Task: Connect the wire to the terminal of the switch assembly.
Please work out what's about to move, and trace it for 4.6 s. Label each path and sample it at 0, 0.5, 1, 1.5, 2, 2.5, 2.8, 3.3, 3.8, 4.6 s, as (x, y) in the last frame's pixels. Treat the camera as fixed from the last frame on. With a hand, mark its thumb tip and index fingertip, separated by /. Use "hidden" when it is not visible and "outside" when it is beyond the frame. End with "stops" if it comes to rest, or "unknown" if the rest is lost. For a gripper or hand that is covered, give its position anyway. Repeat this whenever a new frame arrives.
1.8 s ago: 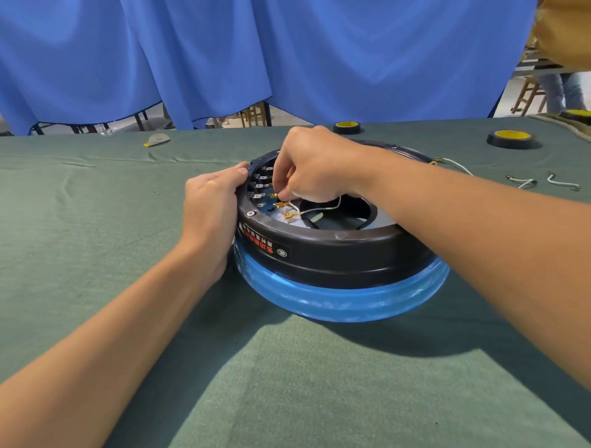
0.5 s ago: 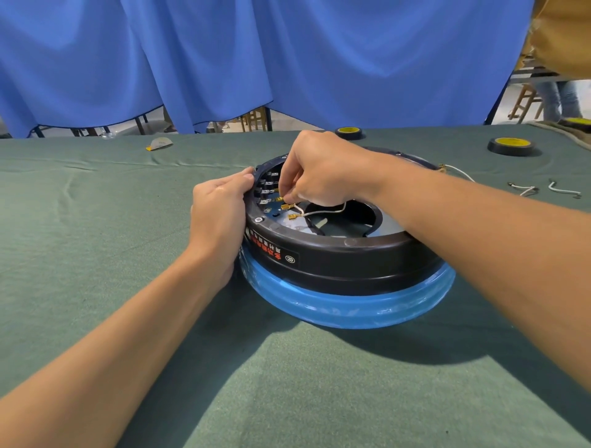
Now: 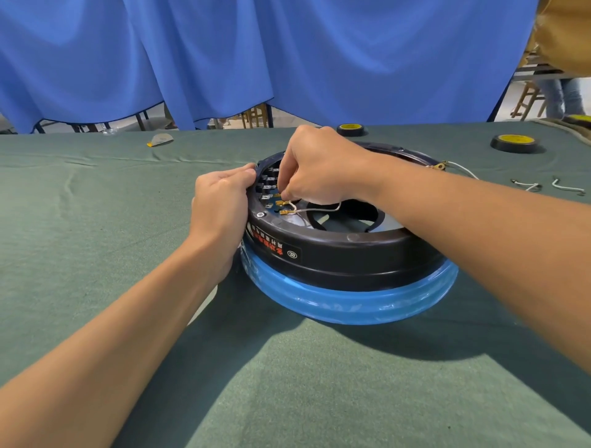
branched white wire with ring terminal: (329, 210) (329, 210) (329, 210) (329, 210) (329, 210) (329, 210) (329, 210) (302, 215) stops
left hand: (249, 175)/(258, 166) (252, 176)/(263, 167) (250, 175)/(261, 167) (251, 176)/(260, 171) (250, 178)/(261, 172) (252, 176)/(268, 170) (252, 175)/(268, 170) (252, 177)/(271, 169) (253, 178)/(273, 169) (253, 181)/(256, 194)
right hand: (286, 182)/(280, 189) (279, 185)/(272, 191) (274, 204)/(274, 206) (271, 202)/(278, 205) (273, 204)/(275, 205) (271, 202)/(270, 205) (287, 195)/(270, 196) (267, 219)/(274, 217) stops

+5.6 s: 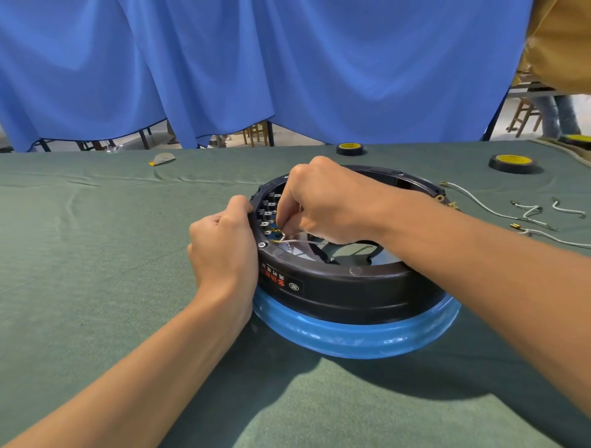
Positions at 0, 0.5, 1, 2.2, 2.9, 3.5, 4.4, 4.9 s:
black and blue cooker base: (354, 261) (352, 262) (351, 263) (349, 258) (345, 244) (340, 240) stops
short white wire with ring terminal: (288, 235) (290, 225) (287, 227) (305, 211) stops
white wire with several brass connectors: hidden hidden hidden (581, 242) (581, 242) (538, 243) (532, 245) (529, 247)
left hand: (250, 202)/(248, 232) (250, 198)/(244, 228) (261, 195)/(277, 196) (256, 196)/(264, 182) (443, 188)/(398, 217) (430, 232)/(426, 200) (426, 238)/(409, 253) (425, 236)/(410, 254)
right hand: (295, 222)/(275, 229) (307, 209)/(285, 219) (290, 213)/(278, 217) (324, 178)/(329, 199) (447, 165)/(434, 185) (545, 235)/(515, 232) (511, 222)/(487, 218) (515, 230)/(509, 231)

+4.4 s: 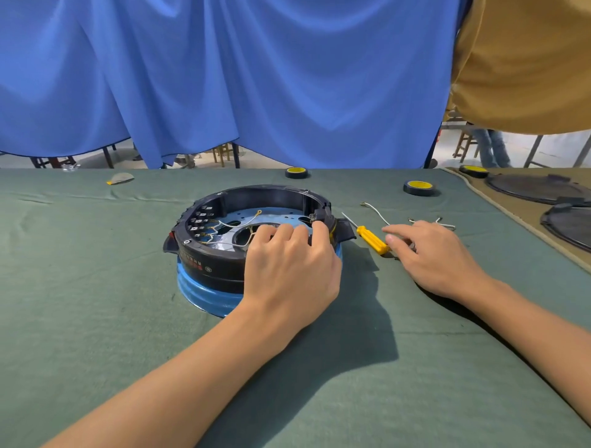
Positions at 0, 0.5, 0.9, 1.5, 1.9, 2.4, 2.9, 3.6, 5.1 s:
white wire with several brass connectors: (408, 252) (406, 253) (374, 207) (315, 161) (251, 156) (258, 176) (255, 165) (219, 182) (235, 192)
left hand: (317, 246)/(305, 258) (315, 244)/(304, 258) (335, 229)/(326, 230) (281, 179)/(291, 187) (219, 167)/(228, 173) (229, 185)/(232, 193) (223, 184)/(231, 190) (203, 157)/(219, 187) (190, 170)/(196, 179)
right hand: (390, 234)/(380, 231) (398, 240)/(394, 241) (371, 215)/(367, 213) (324, 158)/(312, 152) (261, 154)/(260, 161) (271, 180)/(265, 185) (269, 158)/(267, 161) (224, 182)/(225, 188) (233, 175)/(234, 184)

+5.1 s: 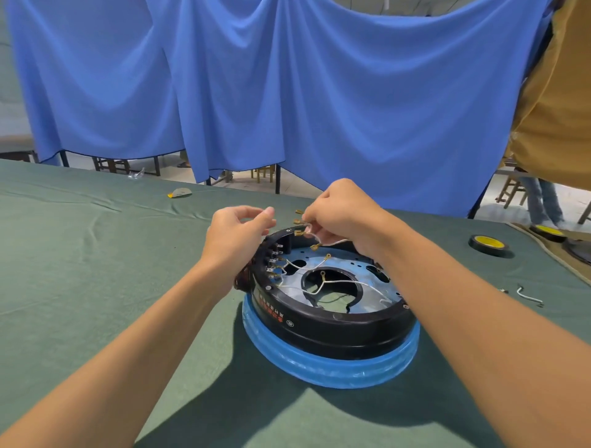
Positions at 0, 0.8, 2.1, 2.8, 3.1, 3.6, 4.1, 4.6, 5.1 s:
white wire with several brass connectors: (314, 236) (297, 265) (297, 269) (296, 268) (290, 275) (293, 268) stops
left hand: (272, 206)/(273, 215) (262, 246)/(269, 237) (263, 249)/(271, 236) (263, 249)/(270, 241) (263, 250)/(273, 243) (265, 250)/(273, 241) (264, 250)/(269, 238) stops
right hand: (313, 216)/(311, 225) (292, 247)/(294, 257) (289, 245)/(286, 250) (283, 247)/(281, 244) (284, 260)/(276, 258) (292, 249)/(283, 255) (293, 250)/(283, 254) (294, 250)/(284, 254) (290, 251)/(278, 253)

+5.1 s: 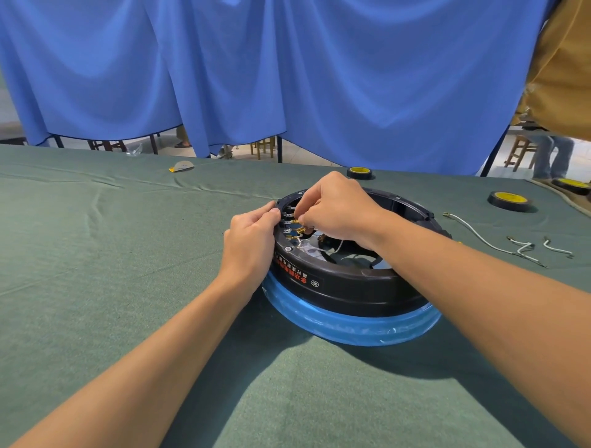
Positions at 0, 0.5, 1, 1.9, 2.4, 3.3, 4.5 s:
right hand: (305, 213)/(292, 216) (302, 213)/(293, 217) (295, 213)/(285, 218) (296, 227)/(291, 225) (295, 225)/(292, 224) (294, 223)/(286, 225) (293, 239)/(295, 240)

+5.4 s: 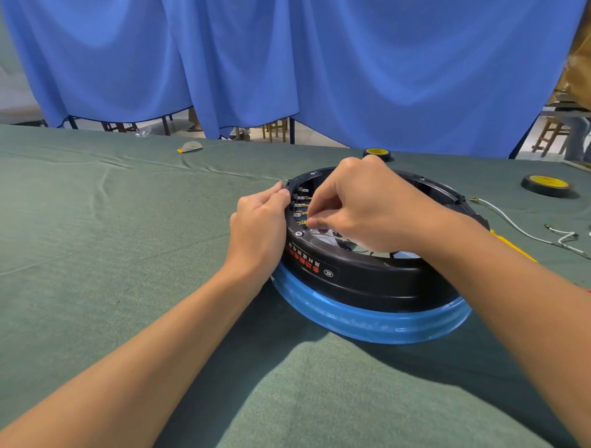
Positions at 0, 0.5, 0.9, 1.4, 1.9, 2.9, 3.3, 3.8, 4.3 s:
left hand: (287, 190)/(293, 188) (289, 185)/(292, 182) (287, 194)/(291, 183) (279, 195)/(268, 181) (284, 193)/(283, 184) (276, 193)/(280, 178) (274, 194)/(281, 177) (278, 192)/(277, 173) (383, 225)/(383, 223)
right hand: (303, 221)/(302, 222) (303, 219)/(305, 226) (304, 222)/(303, 226) (304, 223)/(305, 227) (299, 224)/(303, 226) (335, 197)/(330, 210) (333, 213)/(317, 227) (349, 195)/(331, 210) (505, 227)/(491, 233)

